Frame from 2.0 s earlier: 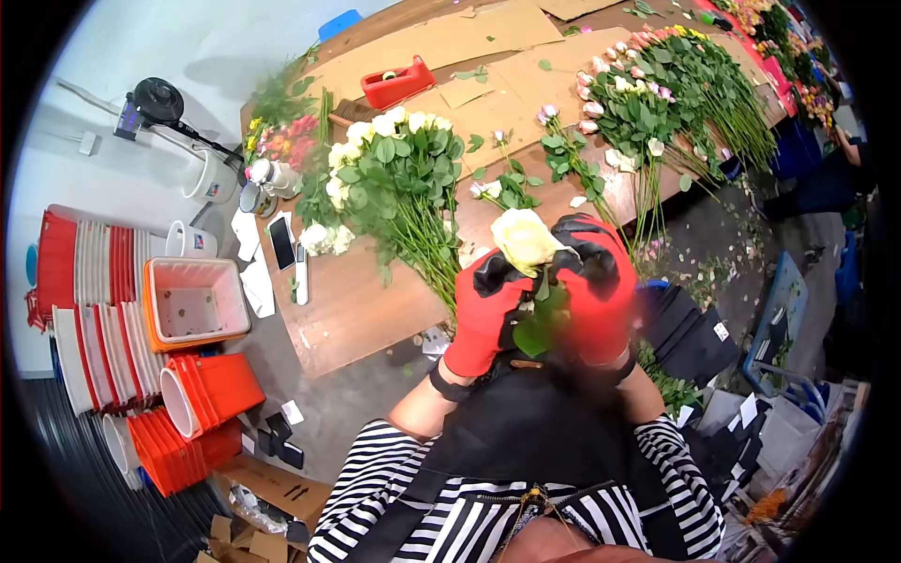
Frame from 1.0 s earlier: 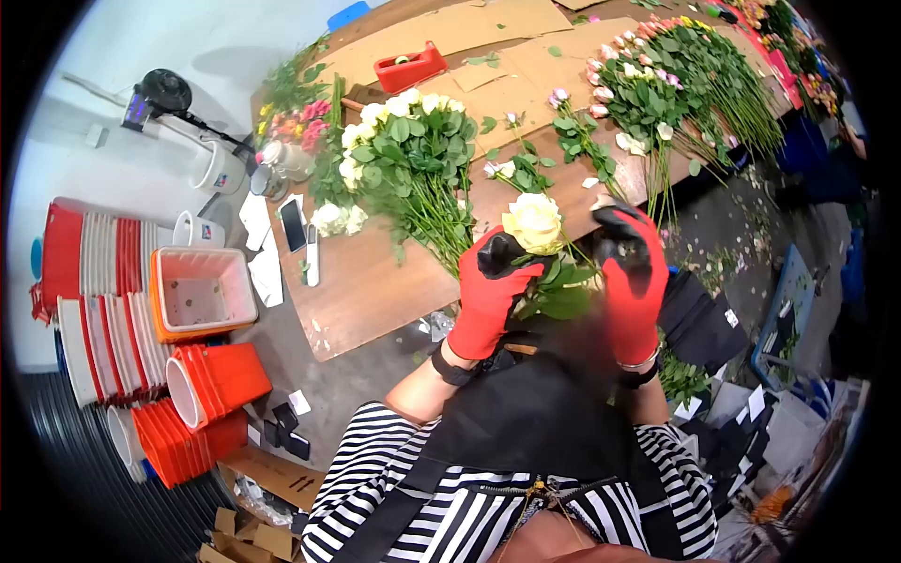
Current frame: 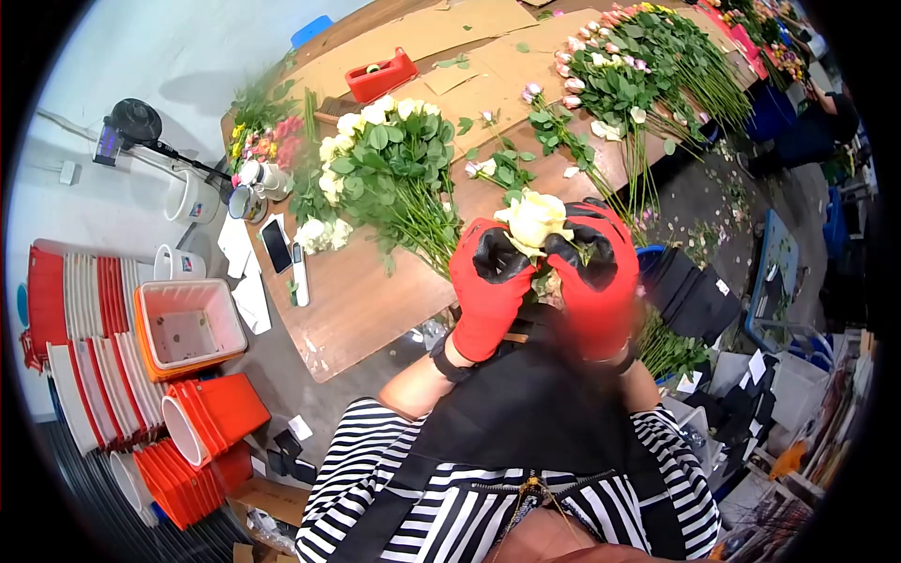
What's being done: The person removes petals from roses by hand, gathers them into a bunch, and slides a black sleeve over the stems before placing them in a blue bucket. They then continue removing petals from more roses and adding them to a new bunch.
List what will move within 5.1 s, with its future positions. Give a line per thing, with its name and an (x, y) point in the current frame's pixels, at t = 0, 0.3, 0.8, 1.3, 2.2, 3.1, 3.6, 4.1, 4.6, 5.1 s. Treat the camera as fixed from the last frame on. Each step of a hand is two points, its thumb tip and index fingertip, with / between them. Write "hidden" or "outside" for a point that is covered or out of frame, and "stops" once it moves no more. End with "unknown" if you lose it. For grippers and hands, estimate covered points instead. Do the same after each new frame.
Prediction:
small bunch of cream roses: (535, 228) (526, 229) (525, 223) (556, 217) (548, 207) (393, 266) (352, 275) (407, 215) (473, 220) (501, 228)
left hand: (532, 259)/(510, 230) (523, 261)/(500, 228) (536, 256)/(513, 228) (547, 251)/(522, 235) (544, 240)/(519, 226) (369, 250)/(381, 236) (337, 252)/(341, 237) (412, 226)/(388, 194) (487, 248)/(477, 213) (520, 248)/(494, 215)
right hand: (558, 254)/(570, 220) (577, 252)/(583, 218) (582, 247)/(584, 218) (561, 252)/(585, 230) (545, 245)/(573, 208) (515, 240)/(516, 217) (430, 210)/(433, 197) (515, 280)/(508, 258) (507, 221)/(517, 183) (538, 234)/(553, 186)

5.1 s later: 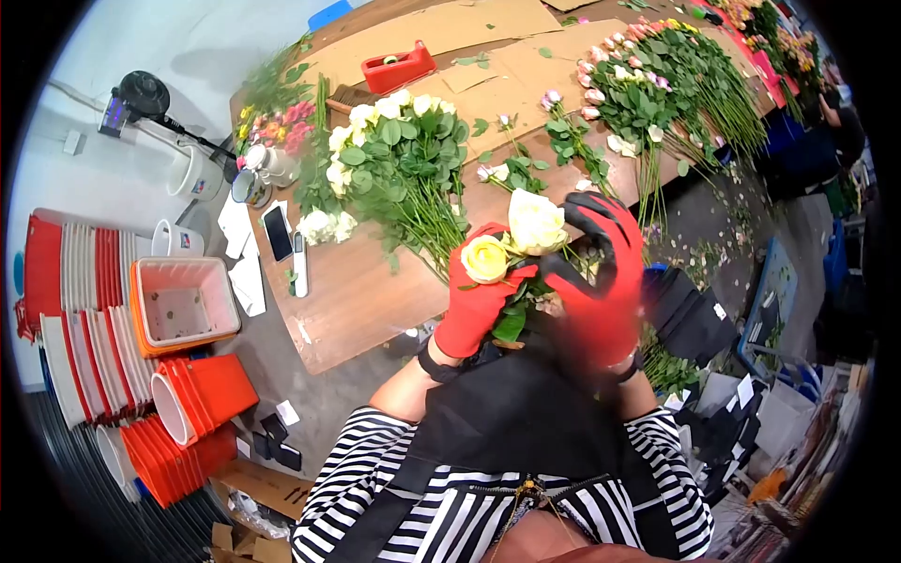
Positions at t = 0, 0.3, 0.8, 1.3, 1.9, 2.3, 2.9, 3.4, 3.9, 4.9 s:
small bunch of cream roses: (518, 251) (525, 258) (518, 252) (516, 246) (519, 254) (511, 249) (396, 273) (349, 283) (362, 207) (495, 253)
left hand: (533, 271)/(510, 234) (532, 278)/(507, 241) (520, 269)/(502, 236) (512, 287)/(522, 261) (532, 279)/(517, 247) (533, 261)/(506, 240) (375, 286)/(378, 265) (343, 274)/(352, 260) (333, 196)/(347, 177) (494, 291)/(503, 273)
right hand: (556, 263)/(579, 216) (572, 264)/(587, 231) (597, 255)/(612, 212) (604, 257)/(603, 233) (568, 271)/(581, 243) (555, 273)/(580, 230) (529, 259)/(530, 235) (420, 204)/(424, 192) (458, 240)/(453, 218) (541, 269)/(559, 226)

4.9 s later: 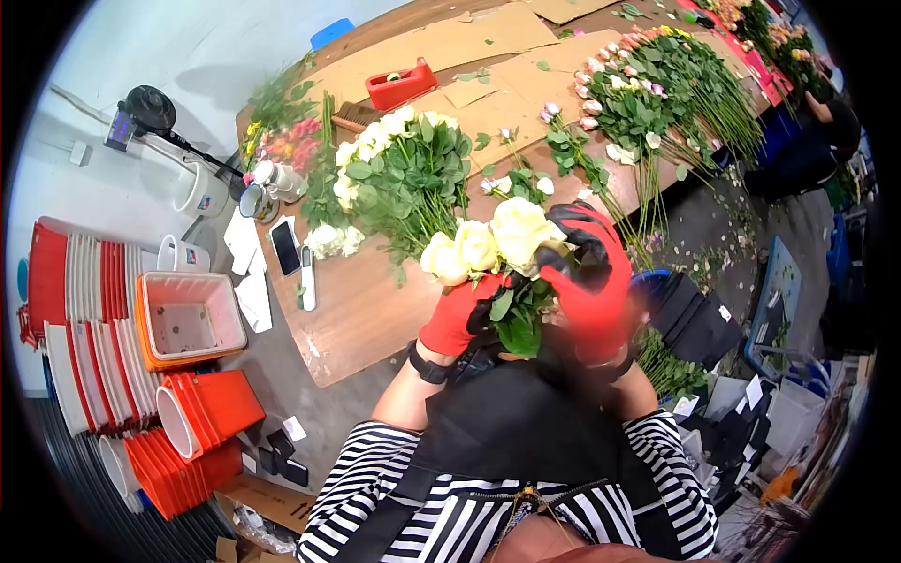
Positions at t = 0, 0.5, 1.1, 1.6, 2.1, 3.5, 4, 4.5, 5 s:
small bunch of cream roses: (501, 256) (514, 256) (520, 255) (523, 260) (513, 283) (488, 282) (507, 234) (480, 222) (472, 196)
left hand: (501, 295)/(509, 276) (514, 294)/(526, 272) (530, 299)/(533, 275) (512, 294)/(525, 283) (505, 265)/(523, 268) (493, 249)/(489, 291) (513, 262)/(514, 246) (458, 207)/(469, 201) (492, 198)/(479, 165)
right hand: (546, 268)/(561, 226) (591, 264)/(608, 224) (609, 261)/(612, 237) (581, 265)/(588, 222) (606, 253)/(602, 229) (558, 246)/(547, 223) (590, 256)/(597, 216) (540, 323)/(552, 267) (560, 297)/(567, 251)

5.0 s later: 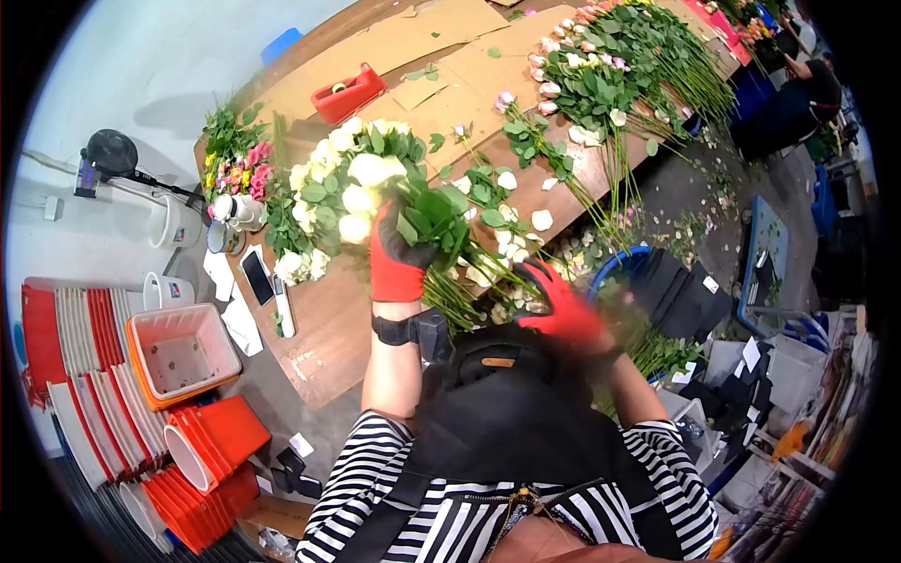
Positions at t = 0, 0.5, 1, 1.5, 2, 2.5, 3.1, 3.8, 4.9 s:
small bunch of cream roses: (420, 217) (386, 168) (459, 109) (575, 42) (529, 132) stops
pair of lilac roses: (484, 189) (484, 189) (484, 189) (484, 189) (484, 189) (484, 189) (492, 177) (488, 183) (498, 320)
left hand: (434, 224)/(418, 187) (398, 173)/(374, 143) (390, 112)/(411, 107) (422, 220)/(441, 214) (429, 274)/(448, 266) (482, 272)/(487, 259) (467, 276)/(476, 269) (433, 273)/(445, 262) (507, 339)/(506, 296)
right hand: (525, 309)/(527, 262) (483, 286)/(475, 257) (527, 202)/(520, 189) (601, 122)/(608, 110) (573, 196)/(580, 182) (565, 276)/(576, 256) (528, 251)/(539, 241) (519, 220)/(522, 204) (543, 318)/(543, 301)

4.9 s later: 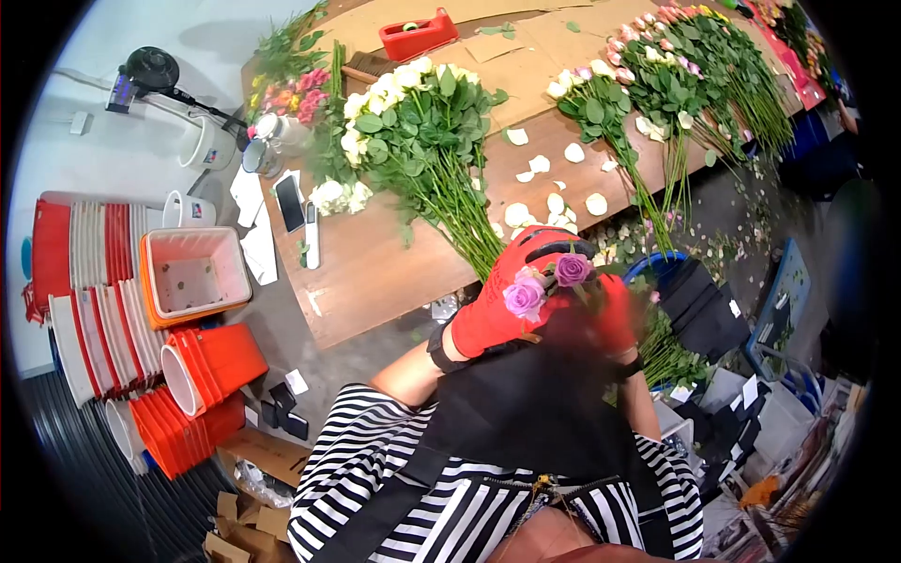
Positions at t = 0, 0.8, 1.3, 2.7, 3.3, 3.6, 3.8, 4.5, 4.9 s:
pair of lilac roses: (552, 286) (458, 283) (469, 233) (553, 154) stops
large bunch of lilac roses: hidden hidden hidden (686, 374) (685, 365) (687, 371) (682, 373) (739, 412) (775, 385)
black corrugated sleeve: hidden hidden hidden (716, 341) (712, 331) (714, 349) (702, 369) (801, 415) (829, 378)
left hand: (569, 305)/(584, 258) (442, 269)/(452, 265) (447, 192)/(458, 214) (625, 243)/(624, 216) (667, 317)/(676, 295) (682, 332)/(692, 316) (679, 361)/(685, 356) (733, 373)/(730, 375) (732, 368)/(744, 348)
right hand: (587, 296)/(591, 279) (527, 148)/(546, 118) (550, 179)/(562, 155) (694, 346)/(711, 363) (707, 355)/(711, 351) (700, 386)/(708, 379) (689, 408)/(699, 400) (771, 447)/(779, 437) (790, 415)/(802, 422)

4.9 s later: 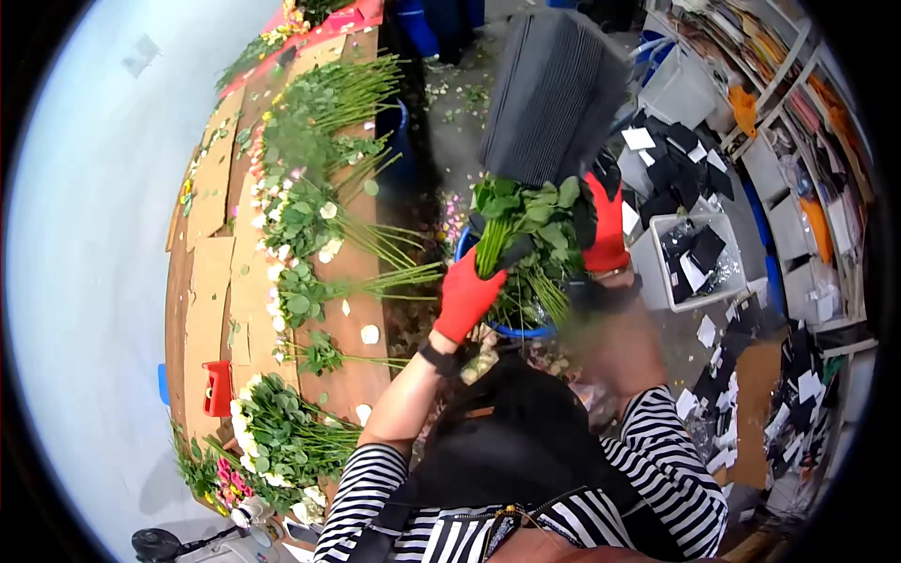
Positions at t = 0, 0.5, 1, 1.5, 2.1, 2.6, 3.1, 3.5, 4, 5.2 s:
large bunch of lilac roses: (529, 218) (366, 145) (433, 261) (476, 355) (476, 362) (487, 376) (520, 360) (511, 325) (410, 223) (291, 486)
black corrugated sleeve: (552, 101) (309, 66) (473, 153) (527, 277) (536, 281) (548, 285) (565, 286) (680, 258) hidden hidden
left hand: (505, 271)/(491, 249) (409, 179)/(411, 176) (405, 332)/(396, 315) (431, 414)/(422, 384) (441, 429)/(446, 417) (432, 432)/(426, 405) (450, 429)/(440, 404) (424, 431)/(423, 403) (417, 365)/(404, 339) (343, 485)/(336, 501)
right hand: (582, 181)/(602, 151) (659, 217)/(651, 201) (592, 195)/(615, 151) (556, 205)/(568, 181) (581, 241)/(585, 242) (595, 234)/(588, 214) (608, 242)/(605, 250) (728, 269)/(727, 277) (625, 264)/(624, 253) (340, 432)/(333, 420)

